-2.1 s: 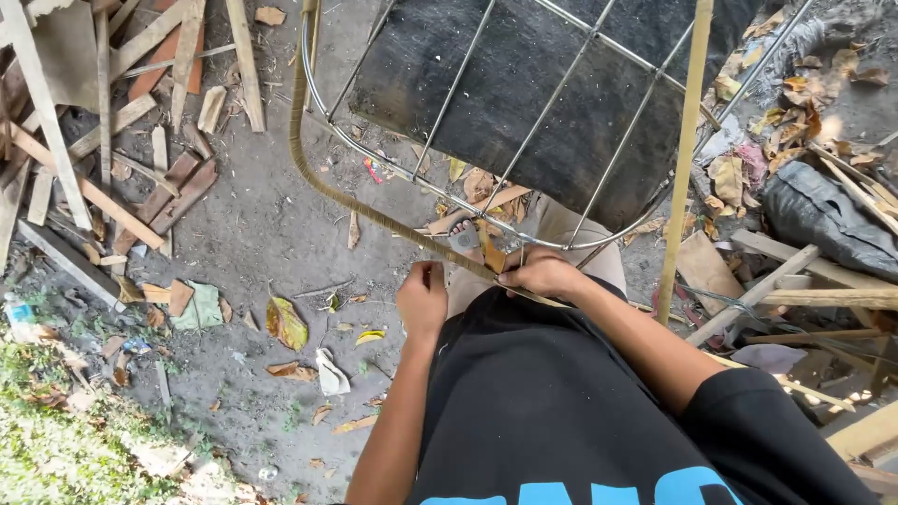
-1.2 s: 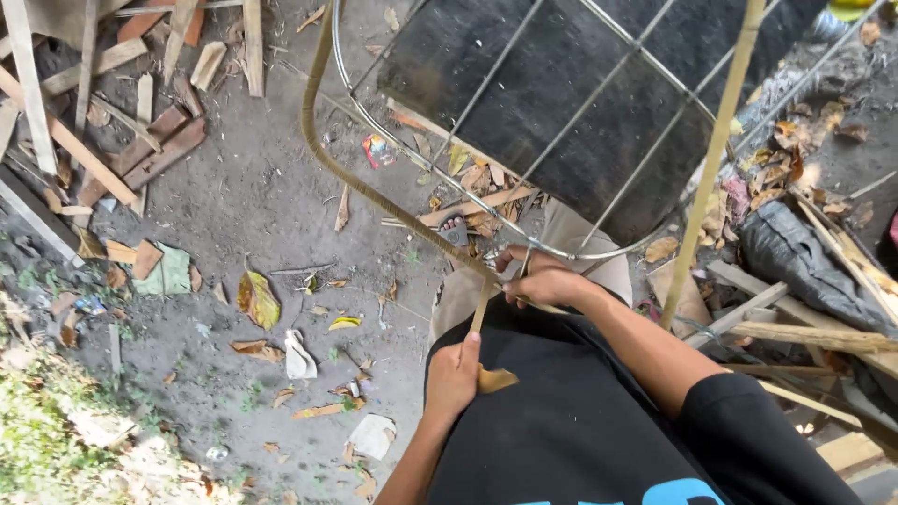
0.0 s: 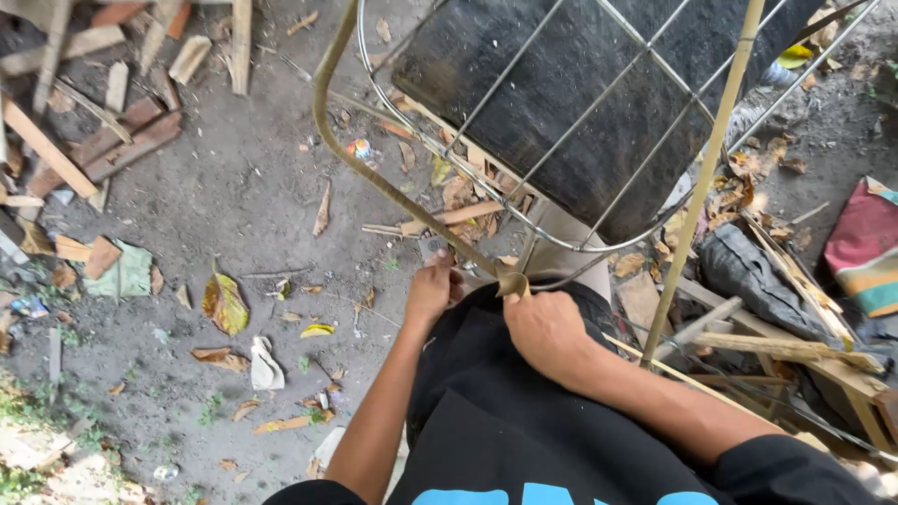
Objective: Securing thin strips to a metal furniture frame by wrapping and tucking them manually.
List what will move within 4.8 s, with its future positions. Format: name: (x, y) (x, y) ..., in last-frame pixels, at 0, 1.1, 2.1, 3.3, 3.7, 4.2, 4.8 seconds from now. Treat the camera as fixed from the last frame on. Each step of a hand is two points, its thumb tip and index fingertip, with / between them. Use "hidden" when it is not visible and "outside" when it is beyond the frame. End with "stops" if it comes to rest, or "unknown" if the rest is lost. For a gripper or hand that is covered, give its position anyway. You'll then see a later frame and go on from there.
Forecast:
tan wrapping strip: (514, 285) (500, 281) (512, 301) (515, 261) (520, 275) (526, 294) (501, 304)
left hand: (443, 254)/(463, 284) (486, 277)/(486, 295) (519, 287)/(517, 305) (507, 260)/(503, 251) (518, 270)/(514, 262) (524, 277)/(515, 297) (501, 312)/(499, 348)
right hand: (521, 313)/(522, 319) (494, 293)/(493, 263) (513, 338)/(520, 343) (520, 279)/(540, 275) (520, 276)/(523, 284) (519, 317)/(522, 315) (514, 301)/(530, 293)

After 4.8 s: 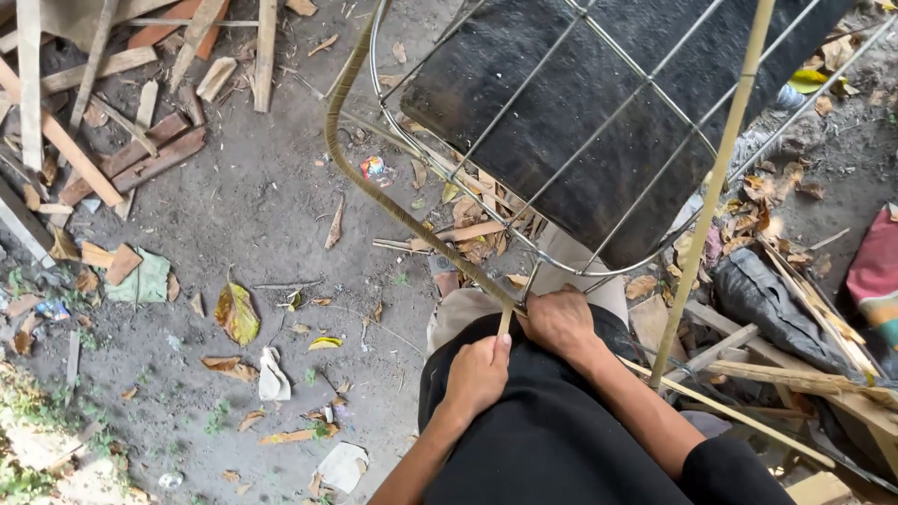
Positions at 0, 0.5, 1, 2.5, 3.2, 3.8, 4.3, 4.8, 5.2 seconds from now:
tan wrapping strip: (505, 323) (518, 286) (507, 286) (510, 320) (508, 284) (517, 297) (518, 294) (517, 304) (521, 312)
left hand: (505, 331)/(502, 367) (511, 289)/(503, 290) (505, 294)/(503, 288) (510, 332)/(508, 359) (509, 296)/(503, 296) (510, 297)/(508, 296) (504, 301)/(509, 308) (522, 297)/(527, 324) (523, 314)/(532, 335)
right hand: (519, 319)/(535, 312) (517, 313)/(539, 306) (526, 298)/(524, 288) (525, 321)/(505, 282) (518, 295)/(510, 274) (521, 307)/(523, 287) (530, 312)/(539, 309) (536, 315)/(539, 296) (539, 307)/(540, 304)

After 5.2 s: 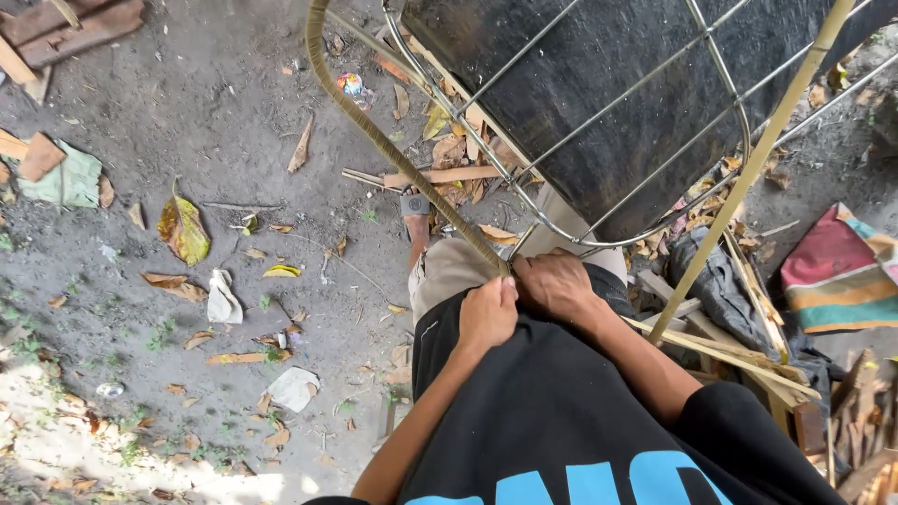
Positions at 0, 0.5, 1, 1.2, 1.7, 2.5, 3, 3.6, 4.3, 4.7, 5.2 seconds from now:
tan wrapping strip: (505, 275) (503, 264) (506, 256) (503, 254) (507, 265) hidden hidden hidden hidden hidden hidden
tan wrapping strip: hidden hidden hidden hidden hidden hidden hidden (883, 108) (419, 180) (457, 214) (458, 206)
left hand: (508, 278)/(512, 299) (503, 264)/(492, 259) (498, 261)/(486, 247) (493, 264)/(482, 247) (513, 283)/(516, 257) (611, 60)/(607, 66) outside (787, 152)/(779, 166) (361, 132)/(364, 124) (392, 147)/(403, 150) (419, 206)/(420, 196)
right hand: (524, 273)/(525, 269) (516, 281)/(502, 252) (523, 270)/(523, 267) (516, 264)/(523, 261) (519, 271)/(530, 269) (507, 282)/(524, 272) (511, 261)/(513, 268) (505, 276)/(523, 262) (511, 270)/(528, 257) (538, 289)/(555, 282) (543, 273)/(550, 244)

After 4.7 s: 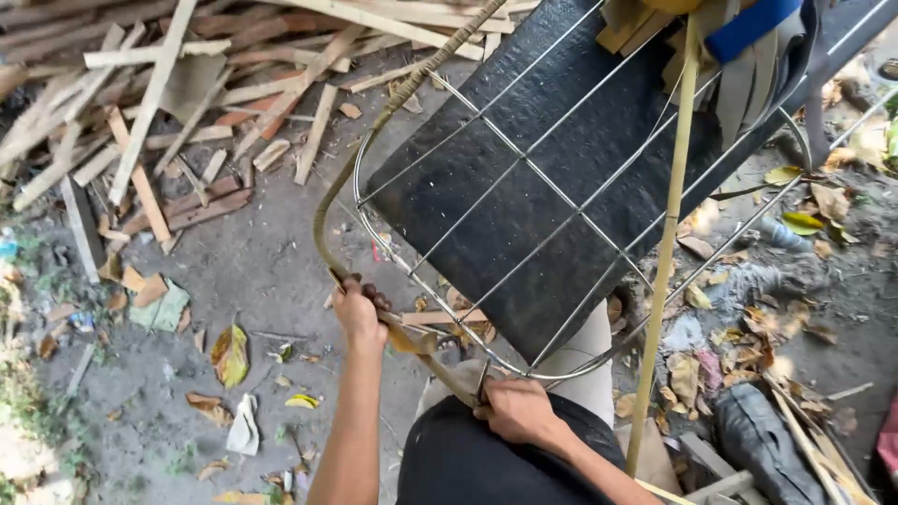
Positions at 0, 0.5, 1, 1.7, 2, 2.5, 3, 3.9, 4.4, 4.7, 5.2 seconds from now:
tan wrapping strip: (400, 334) (413, 331) (416, 384) (500, 407) (488, 406) (491, 404) (486, 407) (507, 361) (501, 378) (496, 376) (481, 383)
left hand: (349, 280)/(357, 281) (378, 328)/(382, 321) (377, 437)/(379, 432) (493, 407)/(497, 406) (490, 411)/(496, 410) (485, 411)/(494, 411) (484, 412)/(491, 417) (518, 368)/(507, 376) (512, 377)/(514, 383) (515, 378)/(508, 379) (465, 377)/(450, 365)
right hand: (479, 411)/(497, 406) (492, 398)/(502, 371) (497, 411)/(505, 397) (501, 428)/(504, 399) (498, 409)/(505, 402) (495, 413)/(500, 403) (489, 408)/(495, 404) (498, 402)/(510, 396) (497, 402)/(504, 401) (496, 402)/(500, 402) (495, 403)/(494, 394)

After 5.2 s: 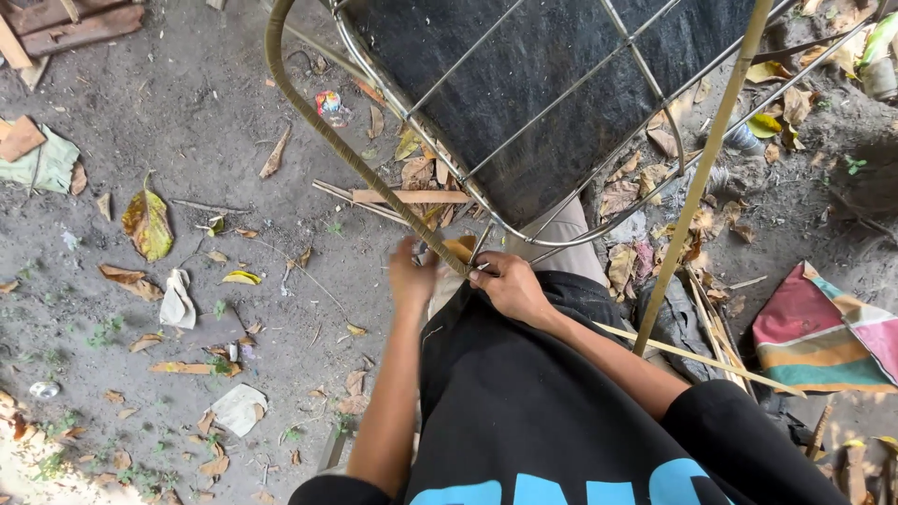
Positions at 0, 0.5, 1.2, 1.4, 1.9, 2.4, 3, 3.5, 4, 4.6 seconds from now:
tan wrapping strip: (456, 254) (472, 228) (420, 312) (456, 261) (455, 276) (461, 291) (457, 304) (486, 259) (474, 258) (481, 251)
left hand: (433, 250)/(417, 237) (463, 271)/(453, 255) (373, 318)/(379, 314) (415, 259)/(383, 238) (459, 238)/(463, 261) (463, 308)/(470, 335) (468, 275)/(460, 273) (506, 255)/(498, 262) (452, 261)/(446, 260) (472, 271)/(473, 271)
right hand: (470, 274)/(468, 266) (472, 273)/(468, 265) (472, 275)/(470, 267) (471, 274)/(467, 268) (468, 272)/(468, 266) (467, 270)/(468, 264) (476, 272)/(478, 257) (477, 273)/(487, 259) (481, 275)/(490, 266) (484, 279)/(499, 273)

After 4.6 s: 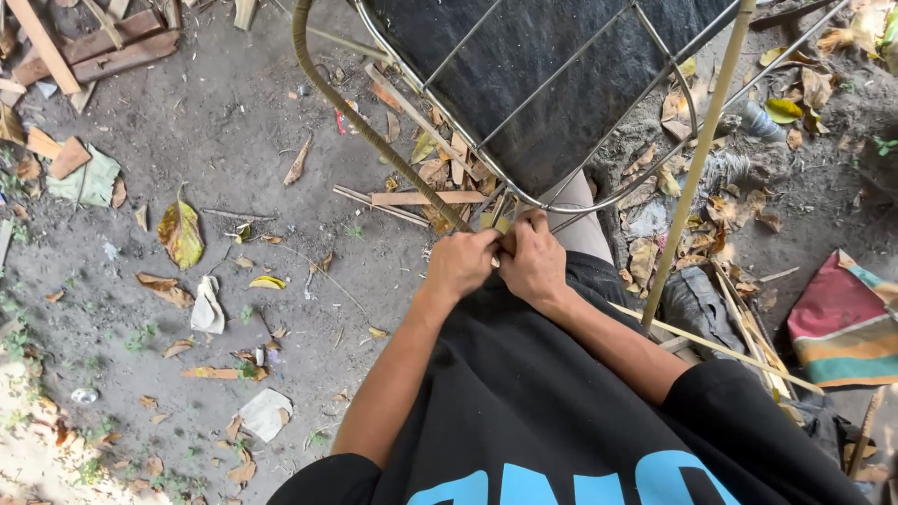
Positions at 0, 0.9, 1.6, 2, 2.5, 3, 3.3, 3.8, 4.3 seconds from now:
tan wrapping strip: (498, 227) (487, 246) (477, 231) (482, 289) (473, 272) (491, 252) (503, 263) (508, 254) (509, 286)
left hand: (490, 246)/(491, 248) (474, 253)/(479, 251) (489, 239)/(437, 204) (491, 255)/(489, 283) (465, 282)/(453, 310) (482, 255)/(477, 268) (504, 248)/(502, 241) (515, 236)/(512, 233) (506, 246)/(512, 259)
right hand: (503, 255)/(517, 248) (503, 253)/(507, 247) (495, 251)/(494, 241) (493, 252)/(495, 239) (496, 250)/(492, 239) (502, 250)/(497, 240) (512, 234)/(513, 232) (522, 249)/(534, 253) (522, 325)/(536, 335)

